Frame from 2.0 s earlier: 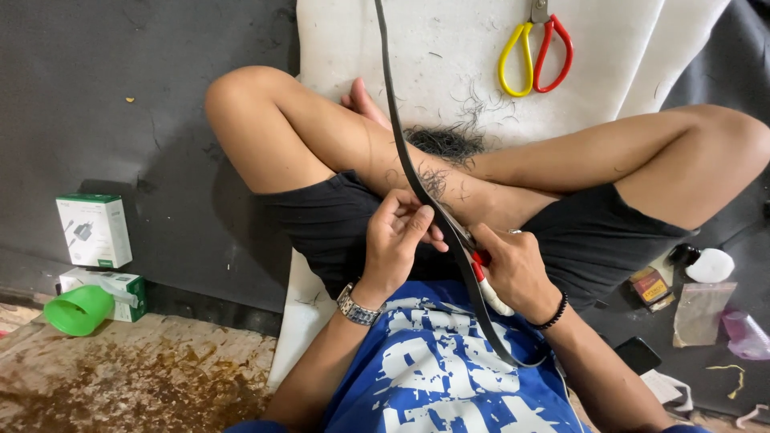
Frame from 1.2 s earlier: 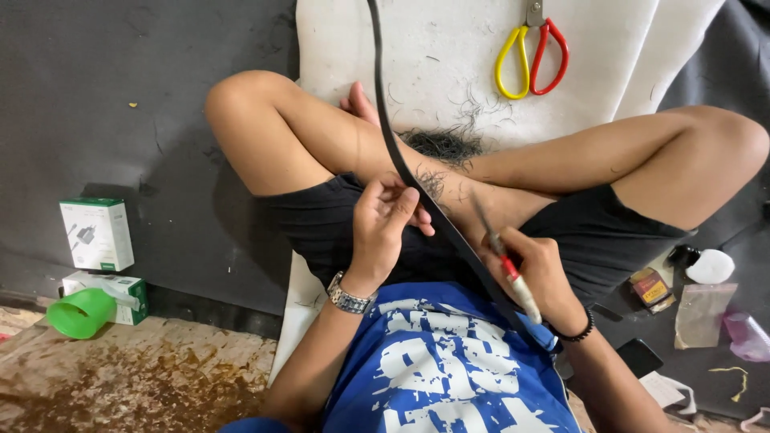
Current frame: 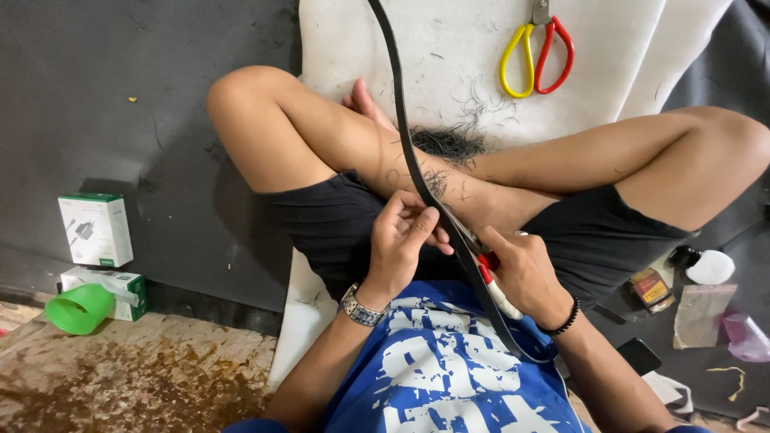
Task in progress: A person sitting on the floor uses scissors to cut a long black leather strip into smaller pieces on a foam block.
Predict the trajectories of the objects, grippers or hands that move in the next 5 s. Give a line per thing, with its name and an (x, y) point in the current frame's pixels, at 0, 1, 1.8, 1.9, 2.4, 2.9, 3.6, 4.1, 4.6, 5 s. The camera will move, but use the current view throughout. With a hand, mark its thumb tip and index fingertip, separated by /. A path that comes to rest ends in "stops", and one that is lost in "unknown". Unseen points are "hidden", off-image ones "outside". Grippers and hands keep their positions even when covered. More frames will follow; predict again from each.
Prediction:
long black leather strip: (455, 238) (456, 242) (455, 240) (455, 240) (459, 242) (460, 245) (456, 251) (460, 252) (465, 255) (468, 257)
scissors with red and white handles: (482, 261) (509, 254) (480, 263) (481, 263) (482, 259) (493, 264) (479, 267) (480, 264) (482, 260) (481, 257)
left hand: (434, 211)/(432, 209) (413, 186)/(413, 183) (427, 201)/(427, 201) (427, 201)/(428, 202) (436, 211)/(435, 210) (429, 199)/(427, 192) (419, 196)/(415, 195) (418, 197)/(417, 196) (423, 203)/(422, 202) (433, 208)/(429, 208)
right hand: (468, 259)/(484, 253) (476, 242)/(482, 245) (461, 259)/(483, 255) (462, 259)/(482, 256) (466, 253)/(485, 253) (463, 259)/(475, 265) (460, 268)/(477, 261) (465, 262)/(481, 256) (464, 257)/(483, 253) (465, 255)/(486, 253)

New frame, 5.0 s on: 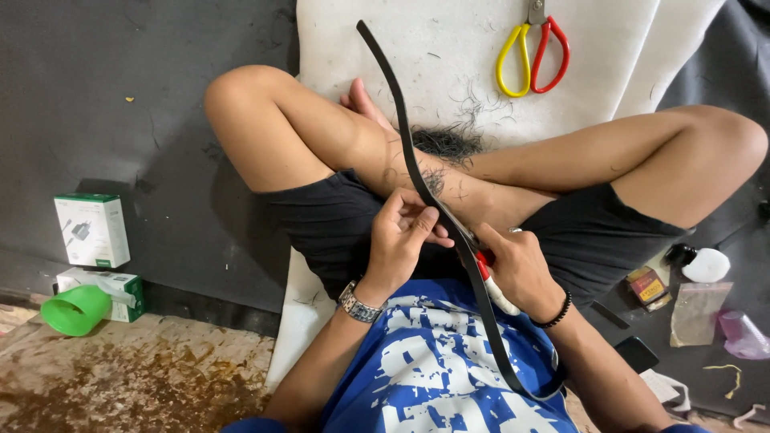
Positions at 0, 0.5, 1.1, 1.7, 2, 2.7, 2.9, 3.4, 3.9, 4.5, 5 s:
long black leather strip: (467, 257) (477, 265) (464, 263) (472, 267) (474, 271) (470, 263) (459, 268) (474, 276) (476, 282) (484, 289) (481, 292)
scissors with red and white handles: (480, 257) (500, 252) (483, 259) (480, 255) (481, 257) (500, 253) (492, 255) (477, 254) (479, 251) (492, 253) (484, 261)
left hand: (432, 208)/(428, 208) (449, 208)/(446, 203) (419, 189)/(418, 183) (434, 205)/(433, 202) (435, 209)/(431, 206) (409, 170)/(409, 165) (399, 173)/(400, 170) (422, 193)/(421, 189) (441, 210)/(440, 204) (447, 212)/(447, 204) (404, 179)/(406, 178)

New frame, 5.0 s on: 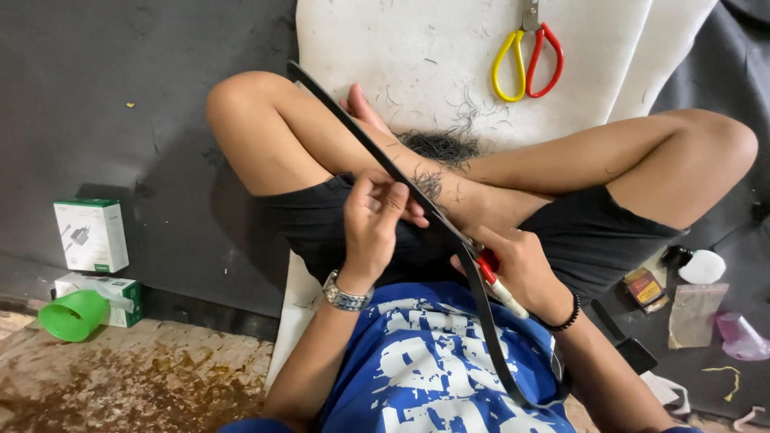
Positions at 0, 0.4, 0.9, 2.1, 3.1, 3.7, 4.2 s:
long black leather strip: (479, 293) (479, 298) (479, 303) (478, 310) (475, 317) (471, 324) (470, 328)
left hand: (401, 183)/(403, 182) (419, 198)/(417, 201) (422, 204)/(421, 207) (428, 201)/(429, 198) (427, 202)/(429, 199) (441, 214)/(443, 210) (449, 219)/(449, 212)
right hand: (455, 260)/(469, 247) (459, 256)/(474, 250) (460, 250)/(475, 245) (452, 248)/(470, 258) (459, 248)/(478, 246) (461, 243)/(480, 245) (454, 240)/(473, 256)

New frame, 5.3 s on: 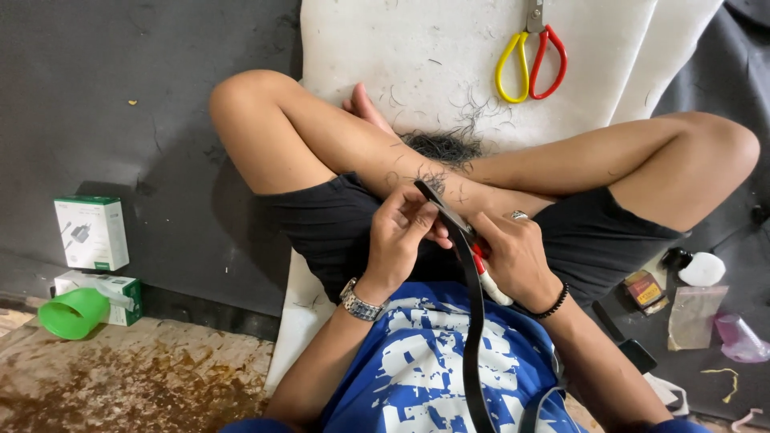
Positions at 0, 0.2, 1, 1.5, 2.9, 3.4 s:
long black leather strip: (473, 339) (473, 344) (468, 348) (468, 338) (479, 312) (443, 218)
scissors with red and white handles: (475, 251) (477, 251) (479, 250) (501, 210) (515, 217) (515, 217)
left hand: (433, 204)/(433, 207) (434, 206)/(436, 209) (444, 217)/(444, 220) (440, 195)/(443, 196) (482, 136)/(483, 134) (485, 172)/(487, 191)
right hand: (463, 243)/(478, 241) (466, 245)/(481, 242) (461, 242)/(483, 247) (501, 210)/(510, 190) (512, 145)/(485, 136) (653, 39)/(633, 40)

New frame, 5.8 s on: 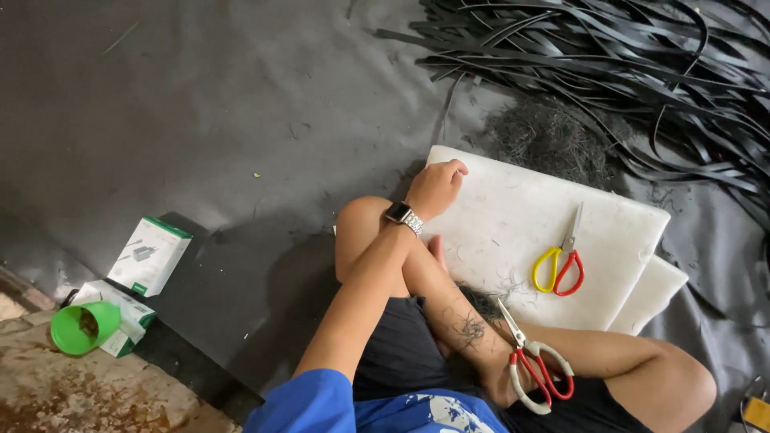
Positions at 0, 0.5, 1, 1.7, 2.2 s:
left hand: (457, 173)/(465, 175) (456, 178)/(464, 178) (466, 179)/(475, 178) (448, 177)/(458, 176) (445, 164)/(449, 166)

